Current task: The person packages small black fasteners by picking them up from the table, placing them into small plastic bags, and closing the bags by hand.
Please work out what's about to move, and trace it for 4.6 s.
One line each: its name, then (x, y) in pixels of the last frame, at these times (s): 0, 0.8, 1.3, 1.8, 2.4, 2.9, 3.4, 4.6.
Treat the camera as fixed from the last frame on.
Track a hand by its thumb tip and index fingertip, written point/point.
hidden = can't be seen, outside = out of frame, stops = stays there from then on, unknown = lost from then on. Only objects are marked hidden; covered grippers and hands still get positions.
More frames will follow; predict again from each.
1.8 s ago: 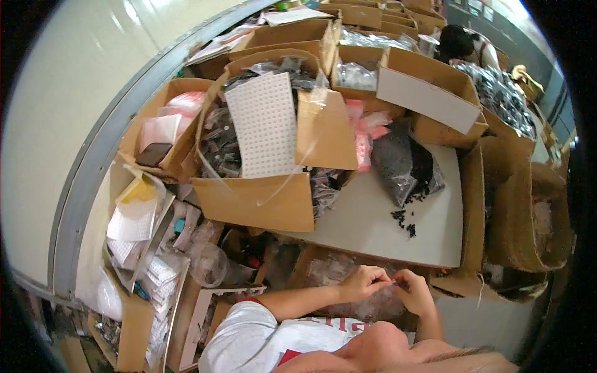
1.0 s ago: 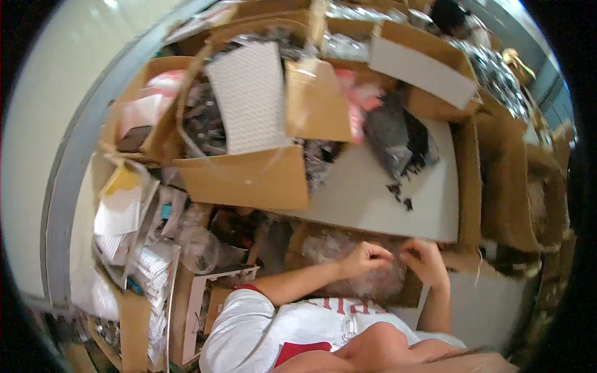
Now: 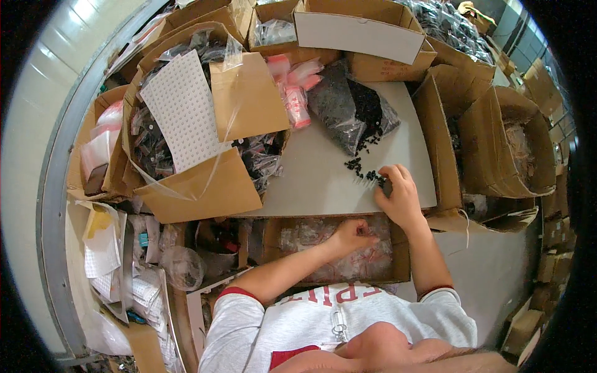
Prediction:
small clear zip bag: (370, 234) (367, 225) (374, 234) (366, 235) (401, 32) hidden hidden hidden
bunch of small black fasteners: (382, 180) (374, 216) hidden hidden hidden hidden hidden hidden
left hand: (376, 242)/(364, 239) (383, 230)/(382, 220) (380, 247)/(382, 228) (364, 223)/(362, 220) (355, 259)/(359, 255) (349, 255)/(351, 254) (362, 244)/(362, 240) (363, 241)/(369, 234)
right hand: (383, 186)/(384, 171) (376, 219)/(375, 209) (379, 243)/(374, 233) (373, 226)/(373, 221) (402, 35)/(404, 28) (388, 173)/(387, 167) (389, 172)/(391, 168) (387, 181)/(388, 176)

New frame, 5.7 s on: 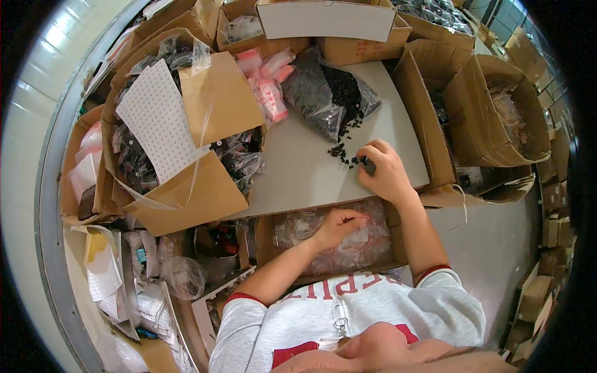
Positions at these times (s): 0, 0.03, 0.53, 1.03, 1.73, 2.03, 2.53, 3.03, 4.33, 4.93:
small clear zip bag: (360, 224) (360, 224) (360, 218) (362, 213) (363, 214) (364, 222) (361, 222) (384, 17) hidden hidden
bunch of small black fasteners: (361, 160) (361, 160) (367, 163) (361, 195) (358, 212) hidden hidden hidden hidden hidden
left hand: (363, 223)/(364, 220) (363, 224)/(364, 222) (365, 222)/(360, 226) (373, 215)/(371, 212) (374, 221)/(373, 211) (372, 228)/(376, 210) (359, 212)/(354, 212) (376, 242)/(376, 233) (364, 223)/(364, 221) (362, 221)/(357, 223)
right hand: (365, 166)/(363, 155) (365, 166)/(363, 154) (366, 161)/(365, 157) (362, 193)/(359, 188) (368, 211)/(363, 204) (369, 229)/(363, 219) (369, 215)/(366, 208) (394, 18)/(395, 15) (357, 167)/(356, 160) (360, 169)/(357, 153)

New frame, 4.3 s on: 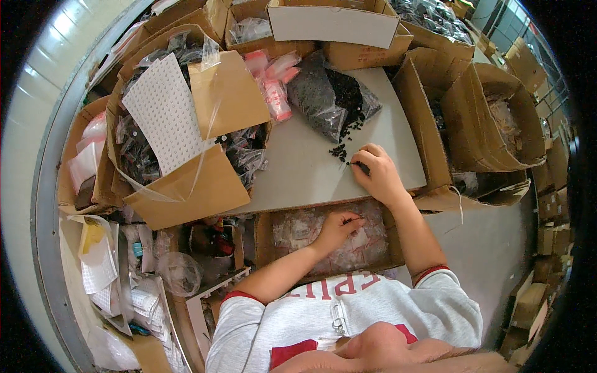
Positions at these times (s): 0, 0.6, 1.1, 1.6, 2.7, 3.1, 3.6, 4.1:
small clear zip bag: (358, 225) (357, 221) (358, 221) (360, 214) (362, 224) (359, 222) (358, 1) hidden
bunch of small black fasteners: (357, 165) (358, 165) (360, 165) (368, 173) hidden hidden hidden hidden
left hand: (361, 224)/(362, 222) (360, 222)/(354, 223) (362, 223)/(360, 226) (370, 216)/(363, 216) (365, 217)/(361, 206) (357, 210)/(353, 209) (352, 246)/(354, 241) (351, 235)/(352, 233)
right hand: (356, 168)/(356, 161) (359, 170)/(357, 154) (362, 169)/(358, 159) (369, 173)/(367, 167) (370, 223)/(371, 214) (366, 214)/(364, 209) (380, 21)/(379, 11) (371, 144)/(370, 136)

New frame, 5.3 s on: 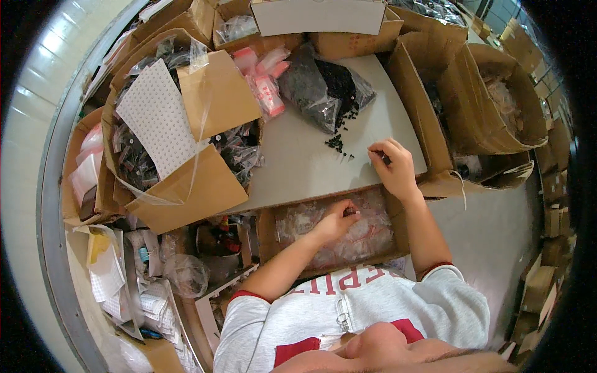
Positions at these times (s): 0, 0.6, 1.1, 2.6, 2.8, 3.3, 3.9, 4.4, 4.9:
small clear zip bag: (353, 213) (355, 210) (358, 210) (360, 201) (354, 203) (358, 214) (357, 211) outside hidden
bunch of small black fasteners: (337, 146) (344, 153) (349, 155) (356, 178) (351, 198) hidden hidden hidden hidden
left hand: (358, 215)/(360, 208) (359, 206)/(358, 205) (366, 208)/(365, 207) (369, 206)/(365, 201) (369, 206)/(368, 199) (369, 229)/(375, 205) (354, 202)/(351, 201) (364, 235)/(365, 224) (368, 228)/(373, 221)
right hand: (373, 153)/(373, 149) (345, 160)/(343, 148) (349, 159)/(348, 148) (359, 176)/(355, 171) (359, 198)/(355, 194) (367, 221)/(361, 211) (367, 205)/(363, 198) outside (355, 150)/(339, 139)

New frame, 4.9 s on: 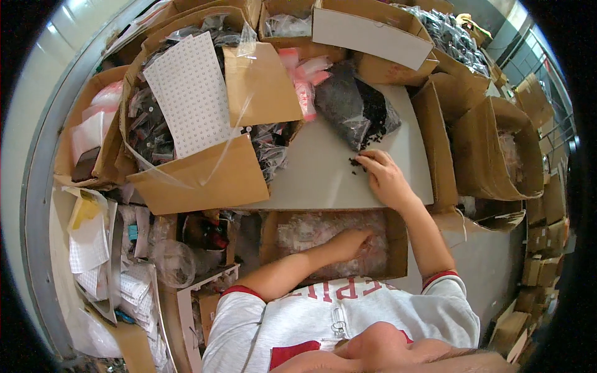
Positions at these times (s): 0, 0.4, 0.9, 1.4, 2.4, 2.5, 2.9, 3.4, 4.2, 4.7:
small clear zip bag: hidden (366, 239) (362, 236) (363, 238) (364, 229) (363, 228) (361, 227) (360, 221) (365, 231) (362, 225)
bunch of small black fasteners: (356, 162) (366, 175) (368, 173) (370, 176) (369, 175) (369, 174) (369, 176) (358, 217) hidden hidden
left hand: (366, 248)/(371, 241) (367, 243)/(368, 238) (358, 238)/(363, 232) (365, 239)/(368, 236) (369, 233)/(360, 234) (369, 235)/(359, 232) (371, 235)/(364, 229) (375, 229)/(369, 225) (374, 233)/(370, 217) (360, 217)/(357, 216)
right hand: (373, 172)/(361, 159) (374, 189)/(371, 169) (374, 180)/(372, 163) (376, 178)/(375, 171) (375, 177)/(374, 170) (375, 176)/(374, 170) (375, 178)/(374, 171) (369, 212)/(366, 206) (376, 232)/(378, 225) (369, 220)/(369, 214)

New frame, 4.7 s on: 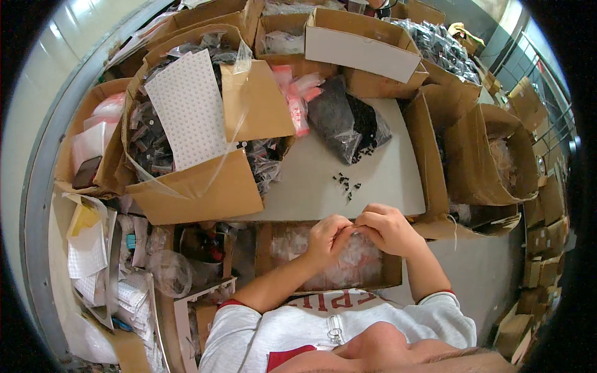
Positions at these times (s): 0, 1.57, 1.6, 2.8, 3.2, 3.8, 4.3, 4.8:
small clear zip bag: hidden (361, 245) (361, 245) (355, 231) (354, 233) (362, 241) (401, 106) hidden
bunch of small black fasteners: (348, 186) (350, 188) (350, 188) (358, 204) (357, 229) hidden hidden hidden
left hand: (352, 227)/(349, 226) (364, 250)/(363, 246) (365, 248)/(364, 244) (364, 237)/(363, 232) (363, 241)/(364, 231) (363, 235)/(359, 231) (368, 252)/(364, 246) (352, 259)/(351, 257)
right hand: (361, 229)/(361, 224) (365, 199)/(355, 184) (364, 200)/(355, 184) (356, 204)/(355, 197) (363, 235)/(359, 228) (368, 239)/(371, 230) (412, 108)/(409, 104) (378, 138)/(378, 128)

